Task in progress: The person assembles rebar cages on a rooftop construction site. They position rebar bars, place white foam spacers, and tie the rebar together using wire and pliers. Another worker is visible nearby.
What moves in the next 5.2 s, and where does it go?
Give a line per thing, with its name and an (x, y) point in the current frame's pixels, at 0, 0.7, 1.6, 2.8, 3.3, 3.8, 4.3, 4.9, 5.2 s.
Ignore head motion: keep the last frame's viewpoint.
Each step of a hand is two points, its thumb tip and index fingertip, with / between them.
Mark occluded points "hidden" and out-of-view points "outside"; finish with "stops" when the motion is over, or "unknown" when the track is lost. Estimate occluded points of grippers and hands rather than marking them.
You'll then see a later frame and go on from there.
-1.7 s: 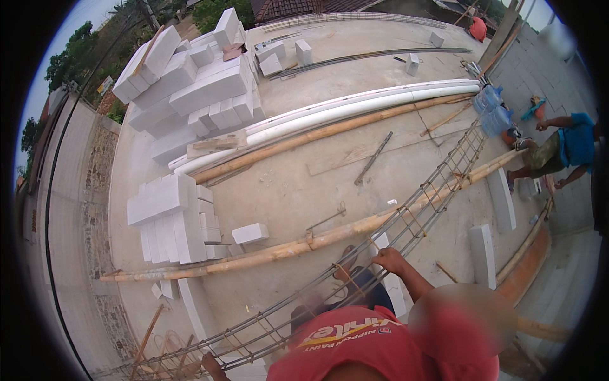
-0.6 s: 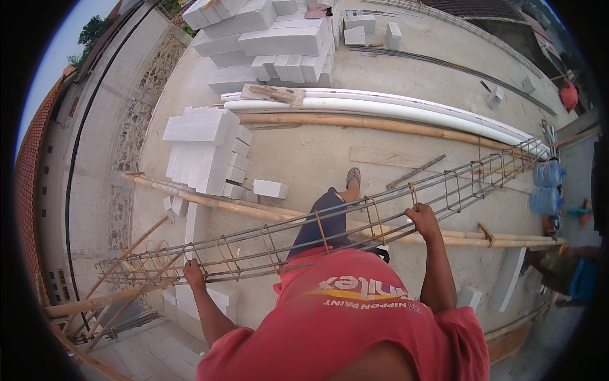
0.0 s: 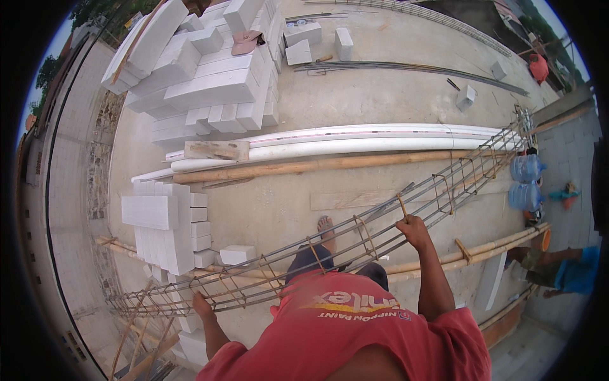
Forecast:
long rebar cage: (314, 259) (361, 164) (368, 77) (438, 37) (429, 33) (436, 32) (445, 37) (452, 42) (439, 45)
left hand: (197, 293)/(204, 298) (218, 217)/(225, 226) (299, 81)/(298, 92) (351, 29)/(354, 37) (392, 14)/(392, 22) (405, 12)/(404, 18) (411, 25)/(413, 30) (407, 33)/(411, 36) (412, 32)/(412, 37)
right hand: (399, 224)/(404, 227) (429, 139)/(433, 145) (450, 65)/(453, 68) (463, 42)/(464, 46) (471, 39)/(472, 41) (476, 41)/(475, 40) (474, 42)/(476, 43) (473, 46)/(475, 49) (477, 50)/(478, 51)

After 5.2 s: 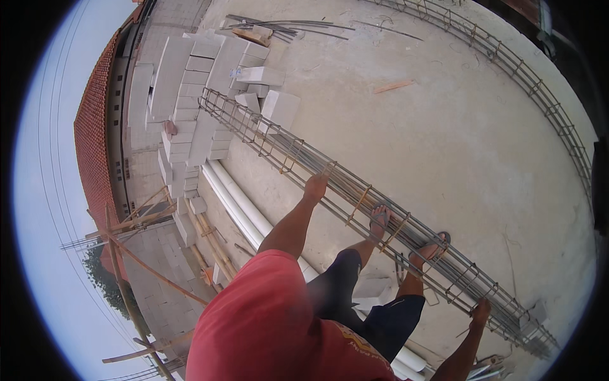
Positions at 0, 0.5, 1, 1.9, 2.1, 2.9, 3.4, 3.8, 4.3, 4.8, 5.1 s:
long rebar cage: (390, 227) (397, 228) (396, 230) (425, 256) (426, 251) (443, 254) stops
left hand: (334, 173)/(331, 179) (336, 176)/(334, 181) (339, 173)/(338, 181) (326, 168)/(326, 174) (333, 170)/(330, 175) (265, 225)/(264, 226) (249, 193)/(251, 192) (243, 184)/(247, 180) (272, 209)/(275, 207) (408, 320)/(403, 306) (464, 332)/(461, 319)
right hand: (478, 306)/(476, 307) (479, 306)/(478, 305) (480, 308)/(478, 309) (472, 301)/(468, 305) (471, 298)/(469, 301) (417, 333)/(423, 329) (330, 345)/(333, 342) (326, 347)/(332, 343) (328, 340)/(329, 336) outside outside

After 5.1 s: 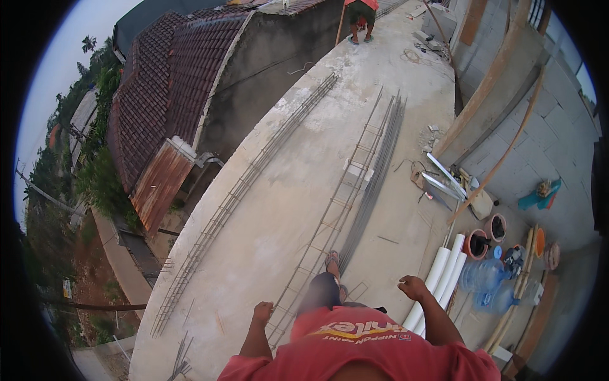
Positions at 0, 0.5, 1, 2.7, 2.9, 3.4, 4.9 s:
long rebar cage: (319, 248) (319, 248) (319, 248) (330, 244) (331, 245) (245, 334) (245, 334)
left hand: (272, 303)/(272, 305) (297, 250)/(296, 255) (331, 226)/(331, 233) (361, 193)/(363, 200) (361, 193)/(364, 199) (369, 208)/(369, 212) (424, 321)/(426, 319)
right hand: (399, 285)/(402, 282) (424, 256)/(425, 259) (408, 189)/(407, 188) (374, 157)/(377, 155) (374, 158)/(377, 156) (402, 160)/(400, 158) (358, 230)/(356, 227)

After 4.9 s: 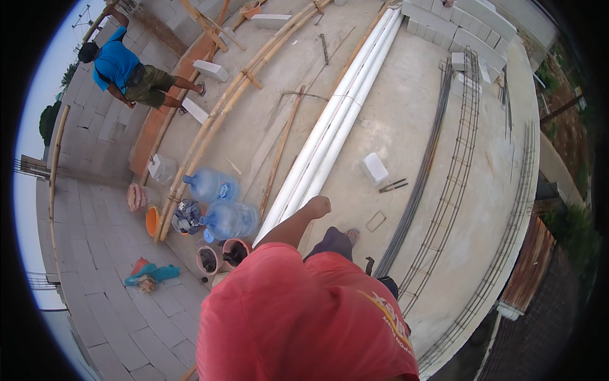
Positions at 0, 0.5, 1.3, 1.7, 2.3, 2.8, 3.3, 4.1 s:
bundle of thin tie wire: (309, 95) (309, 95) (309, 95) (309, 95) (309, 95) (309, 95) (305, 94) (301, 44)
left hand: (329, 210)/(325, 210) (328, 199)/(322, 200) (356, 166)/(352, 171) (370, 67)/(368, 74) (375, 85)/(370, 95) (390, 100)/(382, 113) (385, 97)/(380, 107) (336, 63)/(336, 73)
right hand: (403, 312)/(401, 311) (434, 279)/(431, 281) (466, 121)/(463, 123) (464, 115)/(465, 119) (415, 32)/(415, 34) (358, 63)/(358, 65) (316, 99)/(319, 96) (329, 40)/(332, 42)

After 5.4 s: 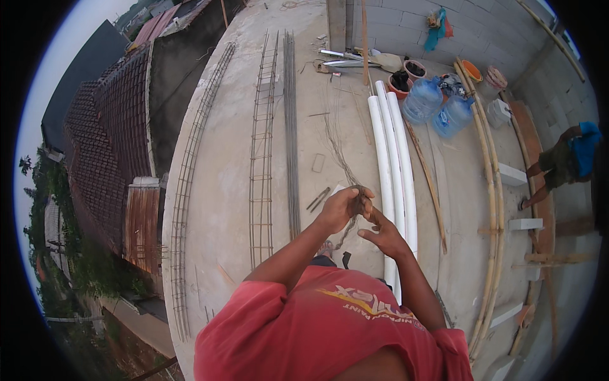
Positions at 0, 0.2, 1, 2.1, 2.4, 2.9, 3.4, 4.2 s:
bundle of thin tie wire: (356, 195) (355, 200) (440, 257) (397, 172) (360, 138) (345, 81) (326, 7) (269, 19)
left hand: (355, 188)/(371, 196) (355, 188)/(369, 199) (436, 267)/(431, 254) (370, 181)/(370, 177) (340, 156)/(334, 156) (329, 110)/(321, 116) (334, 19)/(331, 24) (269, 19)/(269, 22)
right hand: (361, 232)/(370, 210) (356, 236)/(356, 226) (448, 249)/(444, 247) (442, 169)/(435, 170) (415, 117)/(407, 122) (380, 60)/(374, 63) (328, 11)/(320, 20) (270, 13)/(273, 16)

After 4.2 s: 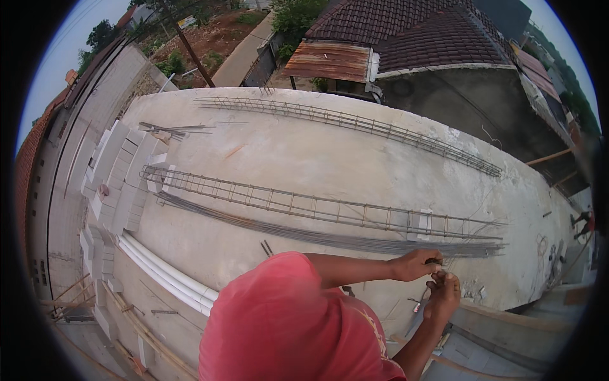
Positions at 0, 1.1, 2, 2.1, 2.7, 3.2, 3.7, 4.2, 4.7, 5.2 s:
bundle of thin tie wire: (435, 269) (381, 278) (258, 280) (256, 283) (287, 312) (300, 335) (290, 348) (242, 335) (209, 299) (178, 297)
single strand of tie wire: hidden hidden hidden hidden hidden hidden (368, 300) (348, 185) (211, 235) (281, 201)
left hand: (437, 269)/(437, 265) (380, 290)/(377, 279) (262, 283)/(264, 282) (261, 286)/(263, 285) (290, 317)/(291, 317) (306, 339)/(302, 331) (293, 359)/(289, 354) (241, 355)/(243, 355) (206, 320)/(212, 321) (185, 330)/(192, 337)
right hand: (450, 273)/(445, 275) (399, 270)/(396, 272) (293, 275)/(293, 268) (292, 277)/(291, 272) (328, 309)/(329, 303) (358, 316)/(357, 312) (378, 298)/(379, 292) (379, 158)/(382, 160) (208, 215)/(216, 220) (276, 147)/(275, 149)

